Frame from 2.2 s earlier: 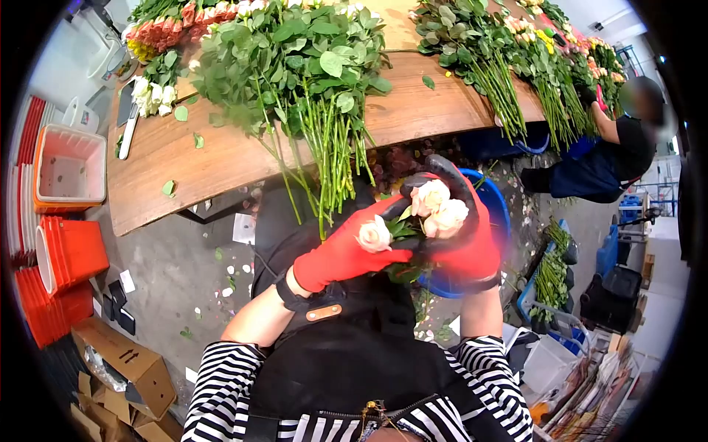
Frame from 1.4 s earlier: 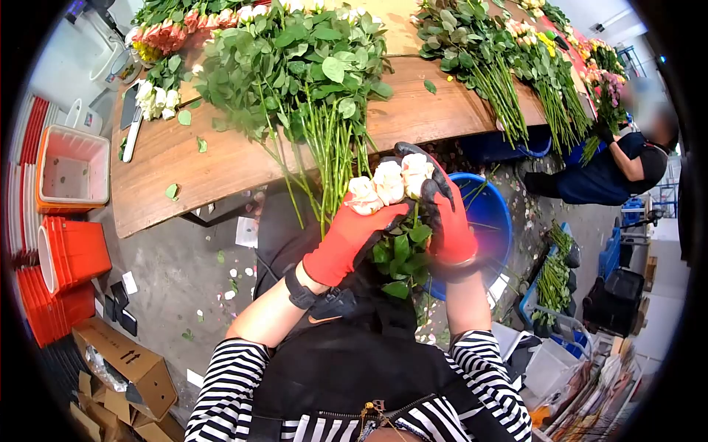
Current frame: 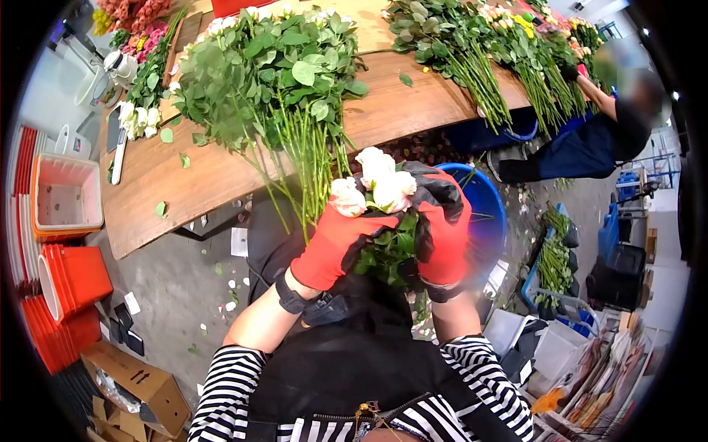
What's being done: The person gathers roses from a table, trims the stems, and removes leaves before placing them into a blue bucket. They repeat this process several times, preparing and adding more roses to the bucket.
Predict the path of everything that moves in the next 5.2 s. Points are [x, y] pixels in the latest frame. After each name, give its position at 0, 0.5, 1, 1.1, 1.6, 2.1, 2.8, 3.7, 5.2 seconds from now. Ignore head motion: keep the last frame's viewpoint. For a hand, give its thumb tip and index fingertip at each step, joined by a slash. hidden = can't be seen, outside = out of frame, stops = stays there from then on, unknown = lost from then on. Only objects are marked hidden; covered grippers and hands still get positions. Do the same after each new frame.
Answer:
bunch of pale pink roses: [381, 210] [377, 211] [380, 211] [382, 211] [384, 205] [378, 199] [383, 214] [351, 200] [470, 32]
left hand: [388, 229]/[389, 195] [363, 222]/[381, 210] [379, 221]/[384, 202] [380, 218]/[376, 189] [399, 222]/[375, 172] [386, 217]/[372, 183] [387, 230]/[377, 182] [294, 204]/[305, 190] [199, 145]/[220, 126]
right hand: [419, 203]/[418, 179] [430, 185]/[437, 160] [428, 181]/[421, 166] [439, 178]/[444, 161] [413, 201]/[431, 185] [400, 229]/[413, 223] [429, 217]/[446, 183] [404, 272]/[427, 223] [497, 114]/[508, 104]

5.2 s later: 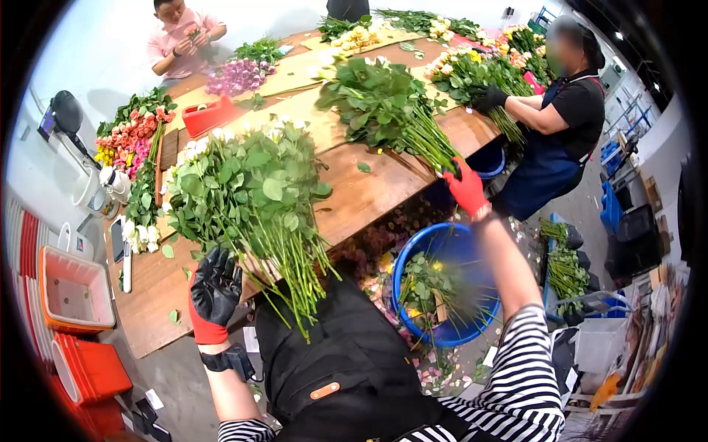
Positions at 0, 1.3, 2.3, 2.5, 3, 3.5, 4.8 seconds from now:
bunch of pale pink roses: hidden [291, 168] [297, 175] [312, 172] hidden hidden [364, 174]
left hand: [199, 267]/[213, 250] [288, 264]/[267, 257] [269, 277]/[261, 270] [273, 275]/[265, 268] [256, 218]/[237, 199] [286, 183]/[280, 177] [279, 276]/[273, 262]
right hand: [444, 176]/[453, 161] [312, 232]/[318, 220] [315, 237]/[325, 222] [327, 238]/[337, 228] [323, 240]/[332, 230] [332, 229]/[340, 212] [384, 257]/[389, 246]

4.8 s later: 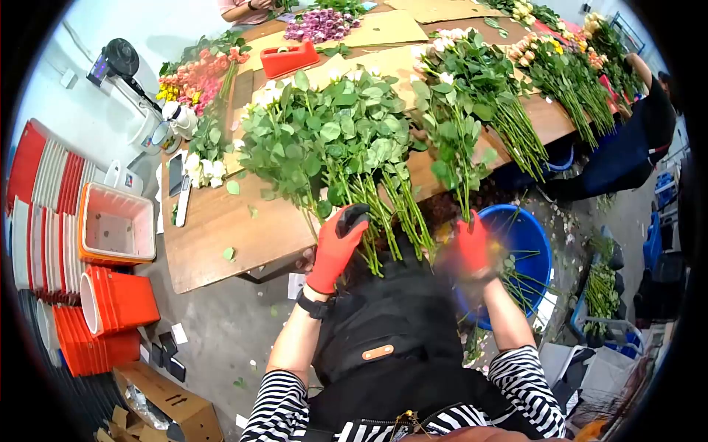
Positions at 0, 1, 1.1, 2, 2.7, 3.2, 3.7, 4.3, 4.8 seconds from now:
bunch of pale pink roses: [455, 138] [417, 242] [431, 248] [438, 261] [452, 253] [444, 265] [427, 253] [419, 255] [414, 252]
left hand: [365, 223]/[360, 208] [386, 243]/[388, 214] [398, 258]/[401, 223] [450, 276]/[448, 245] [451, 276]/[445, 234] [437, 290]/[435, 249] [437, 279]/[431, 255] [401, 243]/[386, 227] [384, 244]/[373, 228]
right hand: [460, 225]/[467, 214] [457, 287]/[461, 275] [457, 288]/[460, 277] [441, 285]/[473, 230] [447, 267]/[487, 211] [435, 294]/[453, 224] [419, 279]/[447, 211] [482, 259]/[485, 234] [463, 277]/[476, 241]

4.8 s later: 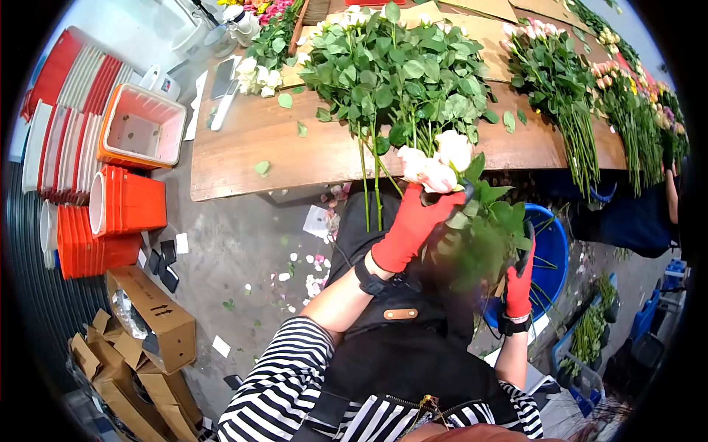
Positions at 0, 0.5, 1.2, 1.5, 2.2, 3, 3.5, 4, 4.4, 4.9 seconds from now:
bunch of pale pink roses: [473, 219] [453, 204] [456, 168] [444, 154] [579, 92] hidden hidden hidden hidden hidden
bunch of pale pink roses: hidden hidden hidden hidden hidden hidden [458, 91] [485, 90] [512, 78] [446, 93]
left hand: [456, 198]/[444, 179] [407, 157]/[414, 139] [427, 106]/[433, 88] [404, 96]/[408, 77] [380, 123]/[408, 125] [410, 180]/[401, 163] [451, 211]/[450, 185] [428, 197]/[430, 185] [432, 198]/[433, 186] [415, 119]/[410, 81]
right hand: [506, 261]/[528, 230] [490, 287]/[495, 266] [488, 269]/[507, 227] [490, 261]/[497, 236] [602, 164]/[608, 158] [462, 159]/[472, 147] [444, 164]/[460, 148] [484, 162]/[481, 154] [485, 171]/[497, 157] [480, 223]/[489, 205]

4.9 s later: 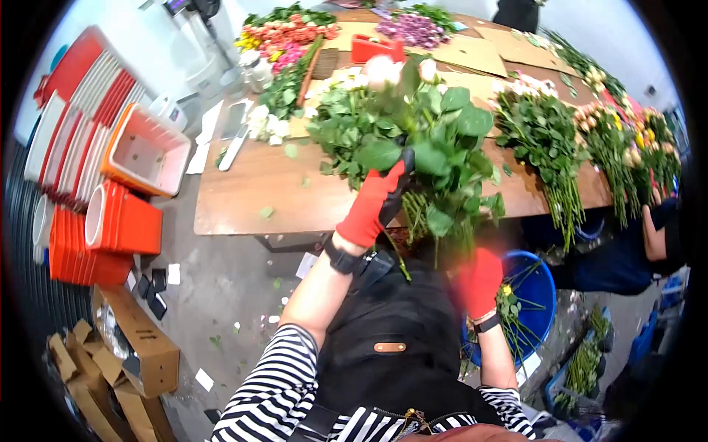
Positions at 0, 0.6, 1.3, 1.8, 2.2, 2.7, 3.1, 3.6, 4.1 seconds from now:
bunch of pale pink roses: [436, 155] [434, 242] [466, 291] [466, 301] [462, 295] [457, 285] [459, 282] [455, 244] [510, 201]
left hand: [408, 179]/[406, 146] [392, 256]/[416, 255] [436, 305]/[455, 274] [441, 314]/[458, 272] [445, 302]/[460, 269] [428, 271]/[452, 271] [436, 281]/[451, 263] [420, 241]/[439, 222] [441, 219]/[448, 198]
right hand: [465, 268]/[473, 252] [466, 293]/[471, 281] [466, 305]/[472, 297] [466, 309]/[472, 300] [468, 309]/[474, 300] [468, 309]/[472, 300] [470, 310]/[476, 301] [475, 318]/[489, 306] [519, 298]/[528, 291]

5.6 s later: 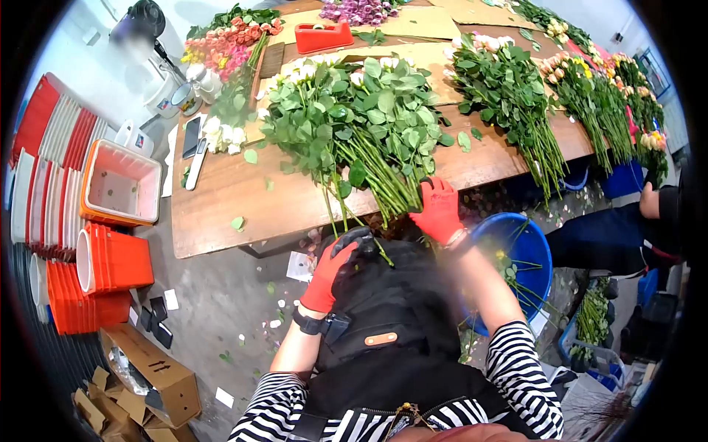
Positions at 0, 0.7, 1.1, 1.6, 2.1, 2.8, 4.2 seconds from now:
bunch of pale pink roses: [407, 122] [410, 123] [422, 118] [457, 110] [481, 114] [385, 212] [430, 242]
left hand: [357, 251]/[366, 235] [353, 253]/[361, 236] [352, 256]/[359, 240] [358, 256]/[366, 241] [365, 245]/[373, 230] [364, 223]/[357, 198] [414, 246]/[419, 220]
right hand: [410, 213]/[422, 186] [425, 205]/[443, 185] [458, 188]/[462, 179] [474, 188]/[477, 180] [484, 208]/[495, 196] [449, 302]/[450, 279] [458, 248]/[447, 178]

